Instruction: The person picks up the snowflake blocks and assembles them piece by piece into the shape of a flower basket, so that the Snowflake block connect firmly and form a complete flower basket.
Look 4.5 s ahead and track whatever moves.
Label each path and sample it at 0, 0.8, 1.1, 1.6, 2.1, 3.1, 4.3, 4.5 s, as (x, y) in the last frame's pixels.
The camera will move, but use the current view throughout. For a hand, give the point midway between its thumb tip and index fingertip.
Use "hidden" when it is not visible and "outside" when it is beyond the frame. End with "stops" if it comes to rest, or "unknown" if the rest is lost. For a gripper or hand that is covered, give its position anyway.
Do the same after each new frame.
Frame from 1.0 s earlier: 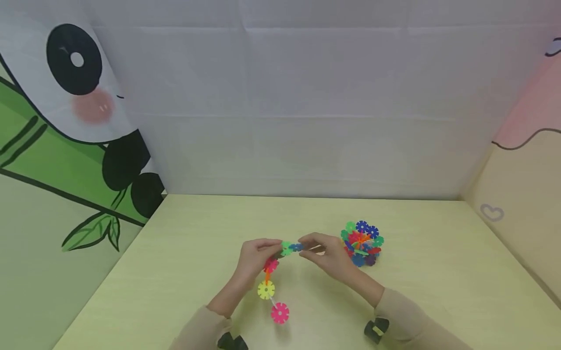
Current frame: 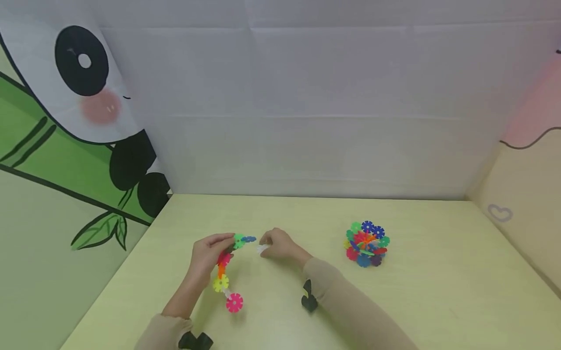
curved chain of snowflake blocks: (224, 262) (252, 263) (264, 263) (278, 266) (282, 264) (302, 241) (298, 227) (297, 227)
white snowflake block: (263, 250) (291, 248) (307, 247) (317, 254) (320, 252) (336, 260) (326, 252) (325, 251)
left hand: (227, 236) (255, 240) (269, 240) (282, 245) (289, 242) (289, 248) (274, 239) (273, 239)
right hand: (253, 248) (281, 247) (298, 244) (306, 251) (311, 249) (319, 245) (376, 227) (373, 233)

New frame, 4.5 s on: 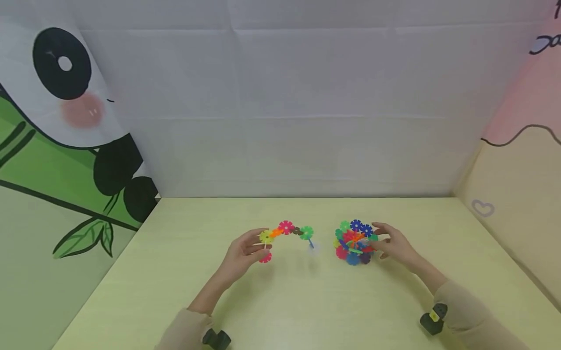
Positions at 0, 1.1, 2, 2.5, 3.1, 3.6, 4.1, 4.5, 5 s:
curved chain of snowflake blocks: (286, 227) (280, 216) (306, 213) (311, 221) (317, 229) stops
white snowflake block: (314, 251) (310, 238) (336, 237) (341, 244) (345, 259) (344, 259) (340, 258) stops
multicolored snowflake block basket body: (355, 242) (317, 260) stops
left hand: (262, 240) (257, 231) (280, 235) (283, 242) stops
right hand: (361, 232) (320, 245) (326, 239) (333, 244) (336, 258) (334, 258) (332, 257) stops

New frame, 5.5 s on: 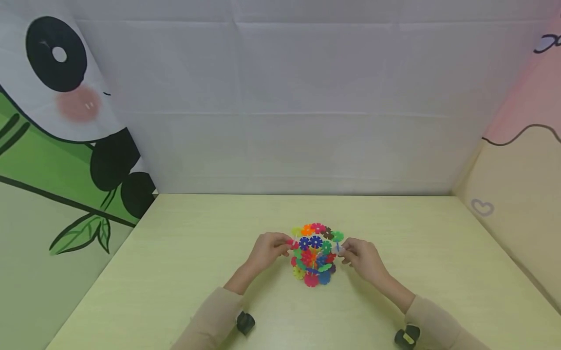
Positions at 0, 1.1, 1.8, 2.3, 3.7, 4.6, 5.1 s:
curved chain of snowflake blocks: (317, 228) (315, 230) (315, 228) (316, 223) (303, 199) (301, 201) (304, 208)
white snowflake block: (339, 253) (339, 249) (338, 241) (336, 233) hidden hidden (329, 227)
multicolored snowflake block basket body: (314, 262) (314, 261) (315, 260) (314, 255) (311, 239) (312, 240) (310, 252)
left hand: (285, 244) (283, 246) (284, 253) (289, 253) (294, 233) (295, 236) (280, 239)
right hand: (331, 253) (335, 248) (326, 260) (306, 257) (299, 235) (299, 237) (325, 220)

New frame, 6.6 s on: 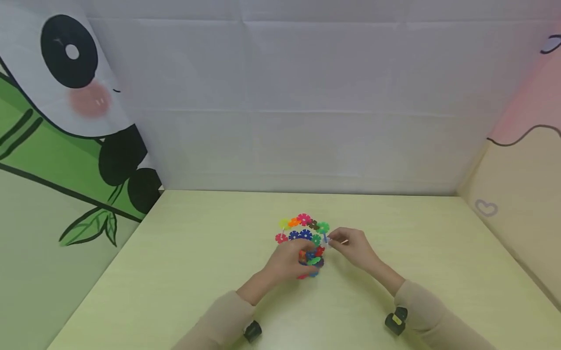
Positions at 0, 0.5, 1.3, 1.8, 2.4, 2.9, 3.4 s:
curved chain of snowflake blocks: (303, 220) (306, 211) (300, 198) (301, 197) (301, 197) (303, 204) (316, 211)
white snowflake block: (327, 242) (326, 240) (318, 225) (316, 224) (315, 226) (329, 228) (338, 233)
multicolored snowflake block basket body: (306, 254) (307, 245) (306, 239) (307, 238) (307, 237) (311, 243) (314, 245)
left hand: (308, 257) (304, 249) (304, 235) (303, 232) (303, 230) (291, 238) (278, 232)
right hand: (320, 241) (318, 239) (312, 223) (309, 223) (309, 224) (322, 226) (331, 232)

